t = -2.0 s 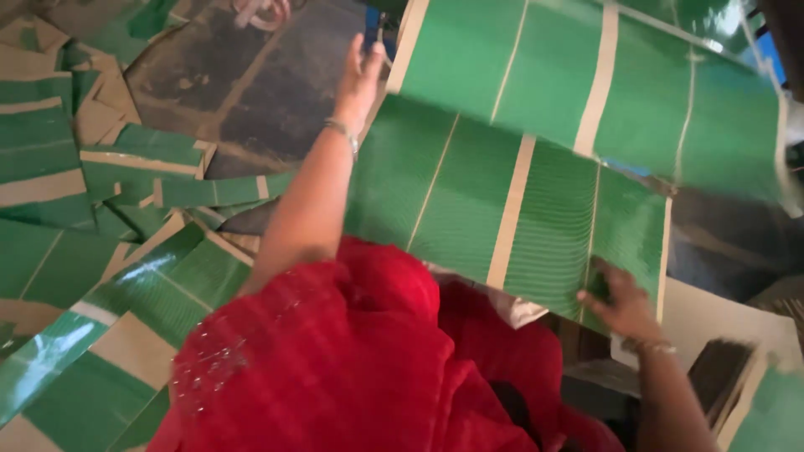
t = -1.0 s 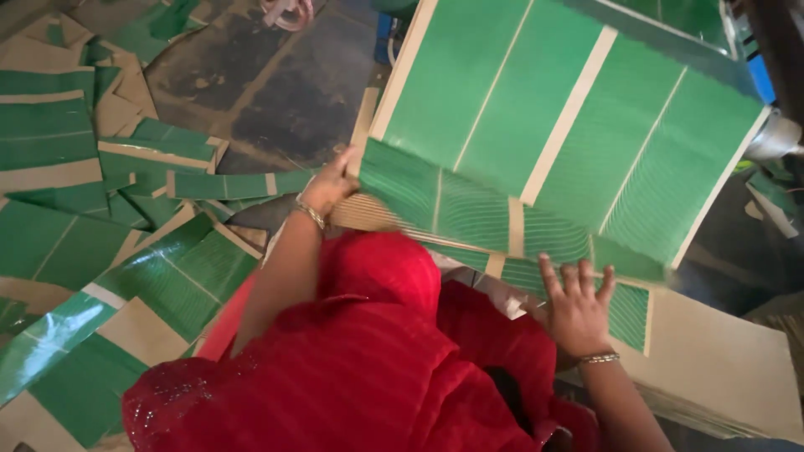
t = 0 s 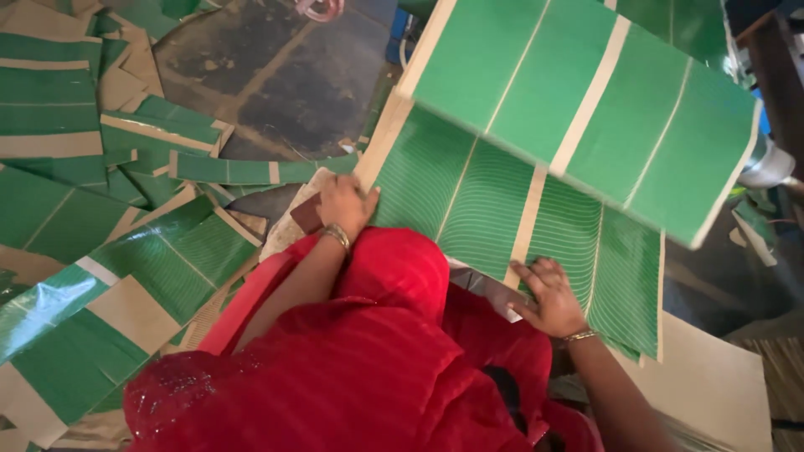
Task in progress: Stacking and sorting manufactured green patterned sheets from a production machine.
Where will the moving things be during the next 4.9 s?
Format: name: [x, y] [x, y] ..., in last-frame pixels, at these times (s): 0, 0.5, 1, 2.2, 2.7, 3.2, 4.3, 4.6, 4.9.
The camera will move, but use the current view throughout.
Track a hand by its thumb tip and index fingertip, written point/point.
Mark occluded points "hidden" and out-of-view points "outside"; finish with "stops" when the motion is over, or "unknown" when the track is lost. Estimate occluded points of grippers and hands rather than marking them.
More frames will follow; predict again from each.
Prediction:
stack of green patterned sheets: [515, 226] [531, 210] [555, 233] [538, 222] [551, 210] [526, 224] [532, 196] [529, 232] [558, 221]
left hand: [377, 190]/[357, 186] [378, 168]/[364, 153] [430, 190]/[417, 167] [381, 185]/[379, 166] [372, 175]/[371, 157] [346, 161]/[353, 157] [352, 165]/[353, 156] [371, 169]/[372, 152] [369, 165]/[364, 138]
right hand: [512, 305]/[516, 262] [520, 299]/[552, 250] [566, 315]/[594, 271] [695, 330]/[695, 324] [728, 334]/[718, 321] [704, 322]/[706, 328] [693, 323]/[693, 309] [710, 331]/[700, 317] [729, 341]/[716, 326]

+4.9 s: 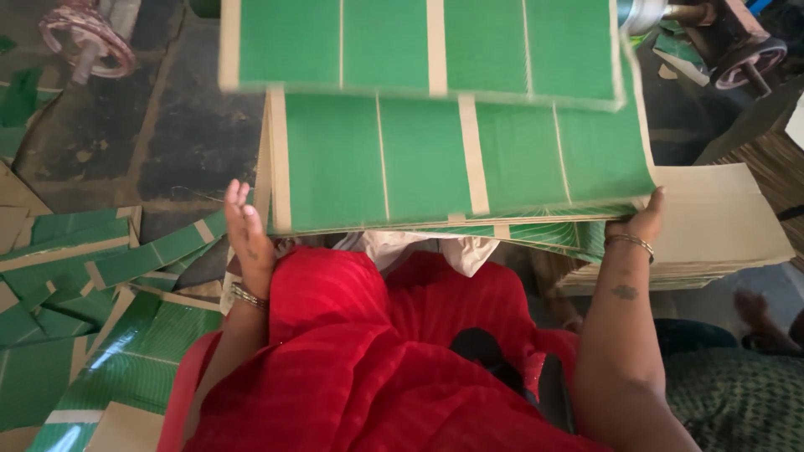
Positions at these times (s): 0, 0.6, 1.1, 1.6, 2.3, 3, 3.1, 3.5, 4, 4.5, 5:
stack of green patterned sheets: [459, 163] [432, 148] [443, 151] [456, 183] [450, 189] [471, 229] [468, 225] [465, 215] [457, 201] [447, 183] [448, 216]
green patterned sheet: hidden hidden hidden [473, 64] [447, 131] hidden hidden hidden hidden hidden hidden
green patterned sheet: hidden hidden hidden hidden hidden [457, 156] [457, 156] [464, 164] [476, 155] [443, 169] hidden
left hand: [246, 206]/[233, 181] [234, 209]/[249, 204] [219, 39]/[211, 27] [290, 70]/[264, 15] [277, 214]/[267, 168] [274, 196]/[258, 161] [276, 189]/[255, 153] [271, 172]/[267, 165] [213, 18]/[185, 8] [254, 97]/[242, 90] [261, 190]/[232, 161]
right hand: [667, 191]/[653, 181] [623, 182]/[630, 179] [632, 187]/[640, 179] [639, 195]/[640, 189] [686, 197]/[653, 179] [670, 188]/[655, 179] [671, 191]/[656, 185] [676, 200]/[652, 199] [664, 210]/[629, 206] [688, 210]/[641, 199] [678, 191]/[646, 184]

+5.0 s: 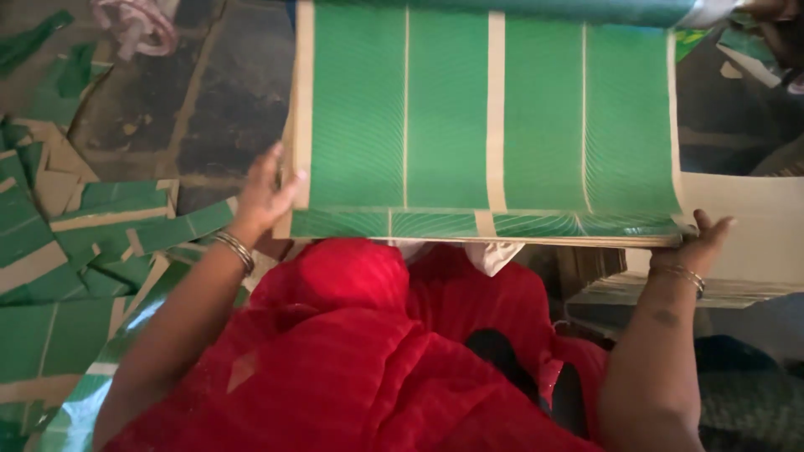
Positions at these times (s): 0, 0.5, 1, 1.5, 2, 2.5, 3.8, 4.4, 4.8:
stack of green patterned sheets: [484, 221] [486, 180] [478, 153] [482, 206] [467, 155] [469, 156] [466, 203] [458, 156] [476, 186]
left hand: [301, 176]/[275, 144] [273, 160]/[271, 153] [296, 180]/[293, 164] [284, 199]/[292, 198] [271, 199]/[274, 179] [279, 194]/[278, 184] [286, 195]/[282, 189] [237, 103]/[201, 84] [312, 26]/outside
right hand: [733, 220]/[697, 209] [679, 227]/[669, 224] [674, 218]/[671, 207] [682, 219]/[668, 213] [660, 219]/[657, 208] [656, 218]/[653, 218] [534, 202]/[561, 167] [494, 239]/[512, 184] [544, 216]/[563, 191]

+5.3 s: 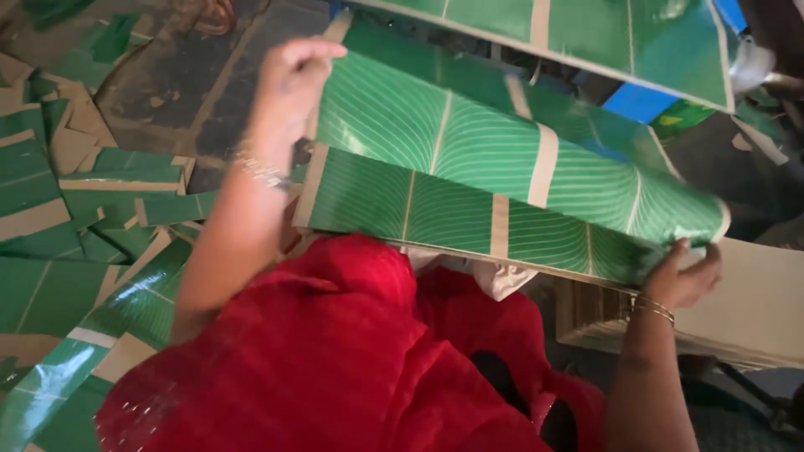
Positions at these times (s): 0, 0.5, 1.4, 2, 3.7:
stack of green patterned sheets: [496, 223] [488, 232] [491, 186] [492, 169] [471, 209]
green patterned sheet: [534, 151] [493, 207] hidden hidden hidden
left hand: [332, 61]/[335, 48] [305, 165]/[289, 144] [312, 185]/[312, 177] [296, 197]/[298, 166] [274, 185]/[280, 152]
right hand: [680, 242]/[712, 241] [716, 265]/[686, 254] [671, 261]/[659, 265] [675, 258]/[673, 250] [678, 258]/[667, 250]

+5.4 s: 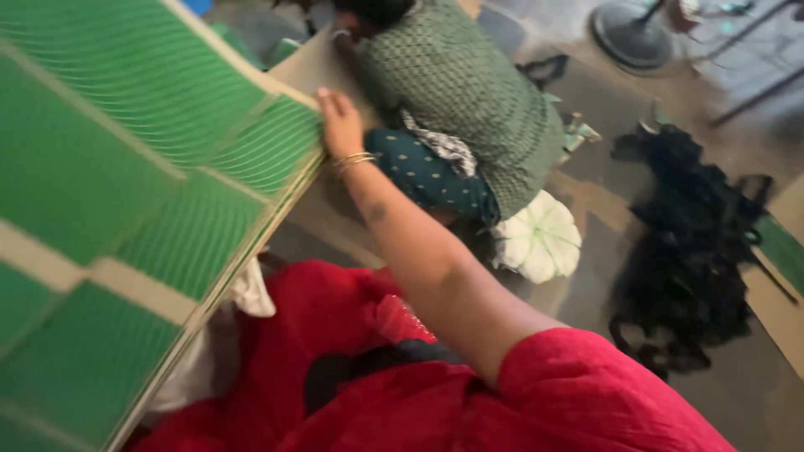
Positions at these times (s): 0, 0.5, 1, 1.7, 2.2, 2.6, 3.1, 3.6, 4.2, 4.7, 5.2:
stack of green patterned sheets: [126, 282] [71, 284] [114, 283] [110, 289] [46, 280] [88, 264] [150, 269] [88, 265] [149, 286] [56, 278] [132, 286]
right hand: [323, 94]/[320, 95] [333, 116]/[326, 112] [336, 111]/[332, 110] [343, 116]/[339, 112] [338, 107]/[327, 103] [335, 112]/[327, 106] [347, 105]/[347, 99] [341, 109]/[332, 105] [337, 102]/[331, 100] [330, 109]/[324, 106] [329, 108]/[323, 106]

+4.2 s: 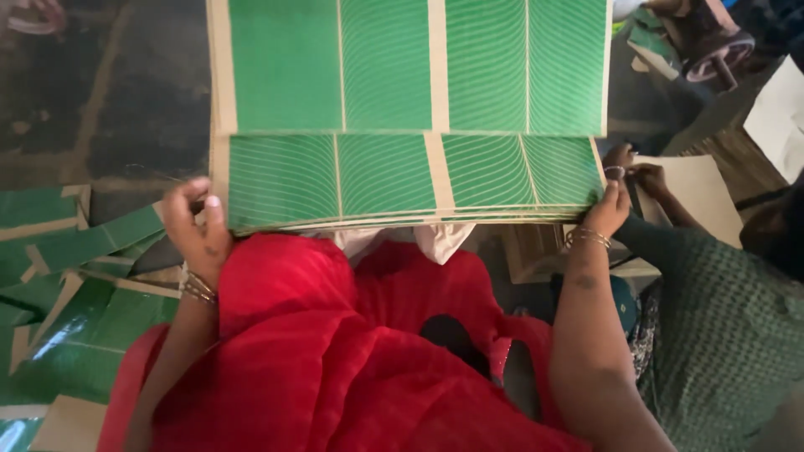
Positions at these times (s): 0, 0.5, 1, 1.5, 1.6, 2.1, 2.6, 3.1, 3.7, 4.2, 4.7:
stack of green patterned sheets: [425, 176] [409, 128] [422, 167] [404, 131] [405, 130] [416, 197] [405, 126] [419, 153] [419, 153] [421, 148] [416, 127]
left hand: [214, 198]/[203, 184] [195, 211]/[203, 179] [210, 204]/[200, 181] [192, 218]/[180, 181] [193, 214]/[186, 183] [184, 211]/[157, 181] [203, 203]/[199, 187] [210, 203]/[201, 180] [185, 224]/[191, 179] [209, 212]/[165, 175] [222, 202]/[208, 176]
right hand: [616, 181]/[610, 177] [610, 181]/[607, 176] [610, 179]/[606, 175] [608, 186]/[604, 178] [607, 186]/[605, 178] [629, 181]/[614, 173] [608, 188]/[607, 181] [611, 184]/[608, 179] [619, 191]/[615, 183] [653, 191]/[641, 172] [611, 192]/[611, 180]

